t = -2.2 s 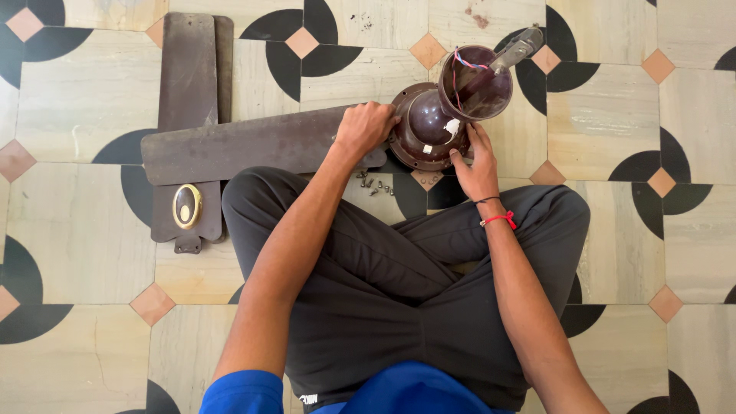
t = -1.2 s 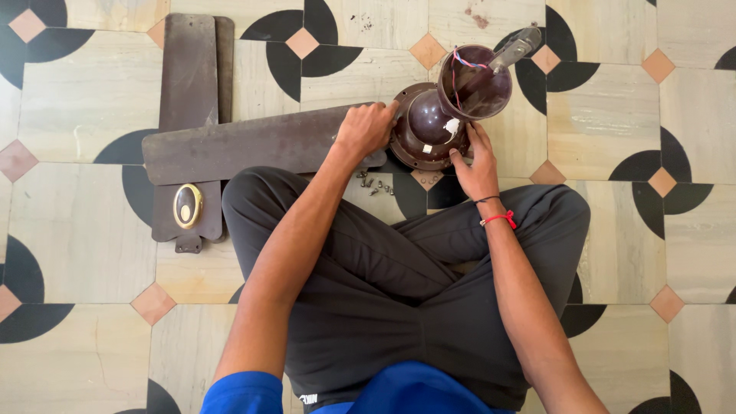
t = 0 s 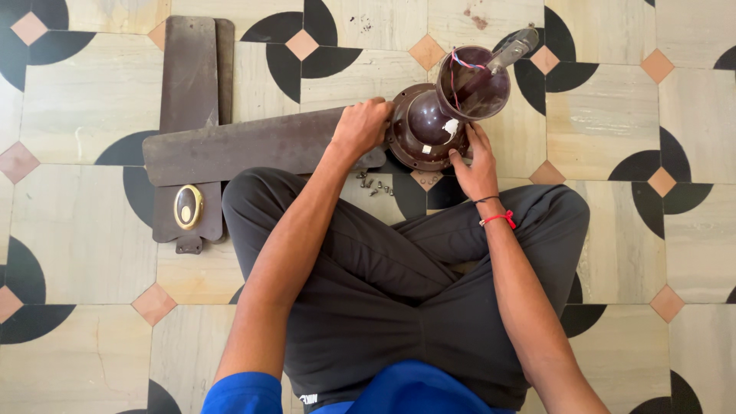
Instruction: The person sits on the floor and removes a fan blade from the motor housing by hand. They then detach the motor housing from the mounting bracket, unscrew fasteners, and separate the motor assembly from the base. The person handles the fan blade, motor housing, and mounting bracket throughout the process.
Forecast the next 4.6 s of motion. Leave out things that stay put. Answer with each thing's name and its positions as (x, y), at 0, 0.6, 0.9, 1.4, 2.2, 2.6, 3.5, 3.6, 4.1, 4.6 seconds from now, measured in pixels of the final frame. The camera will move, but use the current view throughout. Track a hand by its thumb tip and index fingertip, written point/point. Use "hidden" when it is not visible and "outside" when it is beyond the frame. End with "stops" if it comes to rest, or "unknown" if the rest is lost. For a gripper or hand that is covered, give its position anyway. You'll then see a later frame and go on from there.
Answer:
left hand: (380, 120)/(385, 115) (393, 120)/(389, 112) (397, 119)/(380, 124) (387, 113)/(378, 107) (381, 124)/(385, 111) (389, 127)/(388, 114) (395, 120)/(384, 111) (391, 125)/(387, 114) (380, 126)/(389, 115) (389, 120)/(384, 115)

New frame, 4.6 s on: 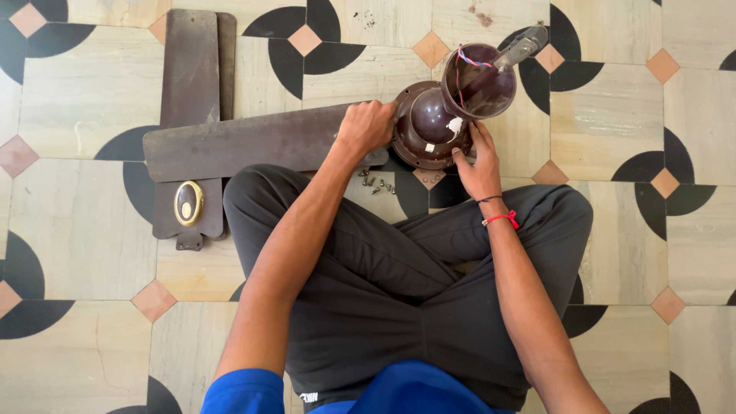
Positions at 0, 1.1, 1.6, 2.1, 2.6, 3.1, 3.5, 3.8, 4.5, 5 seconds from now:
small metal screw: hidden hidden hidden hidden hidden (387, 114) (387, 113) (395, 106) (407, 109) hidden
left hand: (392, 117)/(387, 111) (391, 124)/(388, 114) (397, 123)/(387, 114) (397, 120)/(384, 112) (386, 113)/(390, 105) (389, 117)/(399, 94) (388, 117)/(400, 95) (395, 109)/(397, 100) (406, 112)/(408, 101) (406, 177)/(403, 169)

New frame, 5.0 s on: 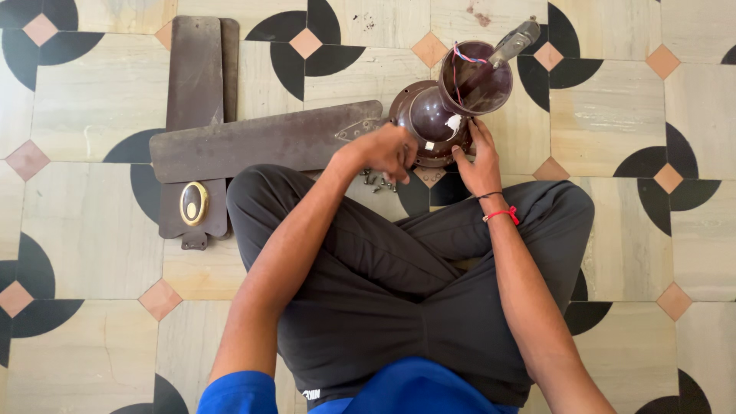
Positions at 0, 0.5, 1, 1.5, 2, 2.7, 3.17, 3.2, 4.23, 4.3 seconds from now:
brown fan blade with gold oval emblem: (271, 141) (271, 141) (271, 141) (271, 141) (269, 144) (270, 139) (278, 104) (277, 98) (255, 202) (321, 204)
left hand: (405, 178)/(402, 170) (411, 183)/(415, 182) (416, 189)/(413, 191) (414, 182)/(414, 182) (358, 179)/(375, 93) (351, 165)/(376, 88) (363, 126)/(372, 20) (363, 120)/(369, 12) (187, 166)/(46, 122) (212, 178)/(95, 121)
right hand: (456, 146)/(471, 118) (455, 147)/(470, 118) (455, 147)/(469, 118) (454, 148)/(469, 118) (453, 148)/(467, 120) (455, 148)/(469, 119) (455, 145)/(472, 115) (455, 145)/(472, 115) (503, 184)/(486, 173) (522, 196)/(503, 182)

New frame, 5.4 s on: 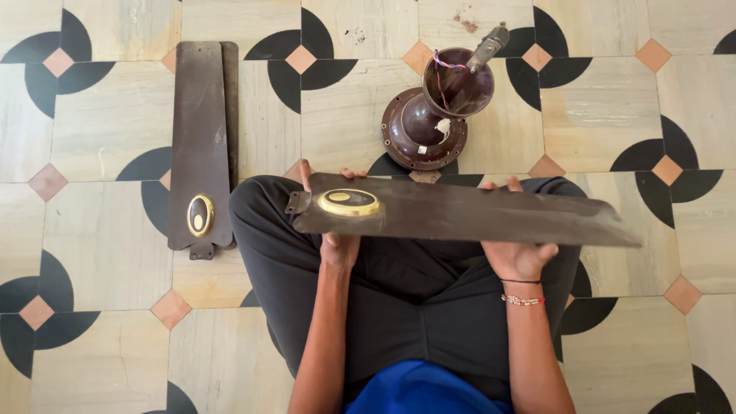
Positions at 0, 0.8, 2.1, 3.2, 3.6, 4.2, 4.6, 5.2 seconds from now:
brown fan blade with gold oval emblem: (460, 215) (500, 195) (534, 175) (208, 136) (208, 116) (219, 119) (204, 123) (195, 118)
left hand: (337, 240)/(308, 161) (333, 188)/(345, 175) (353, 392)/(382, 270) (187, 237)/(193, 231) (184, 197)/(192, 196) (193, 196)/(196, 192) (183, 197)/(187, 194) (177, 197)/(163, 203)
right hand: (555, 252)/(508, 185) (572, 211)/(554, 187) (519, 245)/(554, 158) (346, 202)/(331, 204) (409, 175)/(390, 177) (420, 169)/(402, 170) (419, 169)/(404, 170) (423, 165)/(407, 167)

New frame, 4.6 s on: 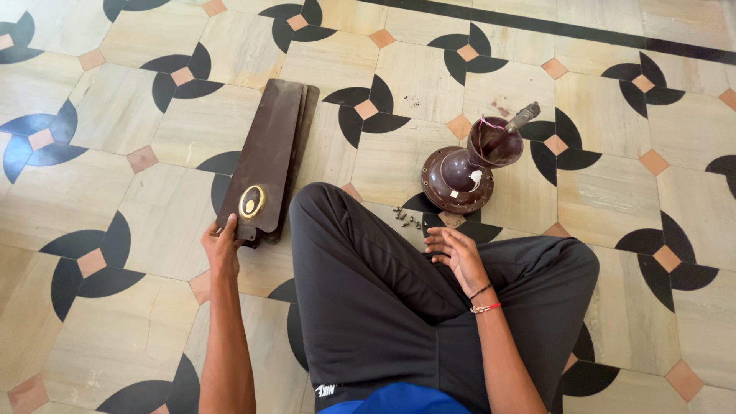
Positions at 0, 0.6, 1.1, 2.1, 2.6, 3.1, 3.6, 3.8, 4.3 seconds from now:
left hand: (234, 216)/(236, 215) (226, 215)/(212, 218) (229, 217)/(206, 219) (229, 190)/(184, 184) (388, 132)/(376, 113) (413, 177)/(410, 157) (425, 171)/(413, 158) (424, 169)/(411, 162) (422, 188)/(416, 198)
right hand: (446, 233)/(432, 231) (450, 230)/(435, 230) (451, 231)/(436, 231) (448, 231)/(434, 231) (446, 230)/(433, 231) (447, 219)/(444, 220) (455, 209)/(452, 212) (460, 207)/(457, 211) (475, 201)/(484, 197)

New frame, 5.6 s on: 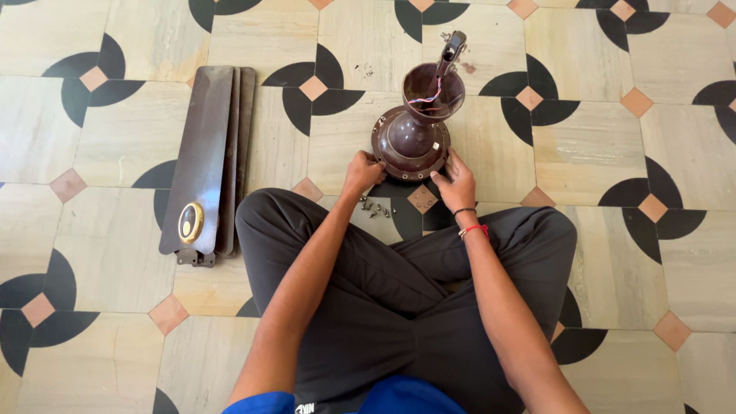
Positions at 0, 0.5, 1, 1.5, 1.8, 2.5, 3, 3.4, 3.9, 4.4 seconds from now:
left hand: (382, 161)/(374, 163) (400, 172)/(395, 186) (402, 173)/(399, 186) (404, 174)/(398, 188) (400, 177)/(401, 182) (402, 178)/(403, 182) (407, 173)/(399, 188) (414, 171)/(400, 190) (410, 177)/(409, 184) (410, 182)/(412, 185)
right hand: (432, 174)/(450, 146) (426, 173)/(428, 183) (426, 176)/(423, 185) (428, 178)/(424, 184) (428, 178)/(426, 184) (441, 178)/(438, 185) (446, 178)/(448, 189) (431, 178)/(436, 192) (431, 183)/(425, 181) (431, 182)/(422, 181)

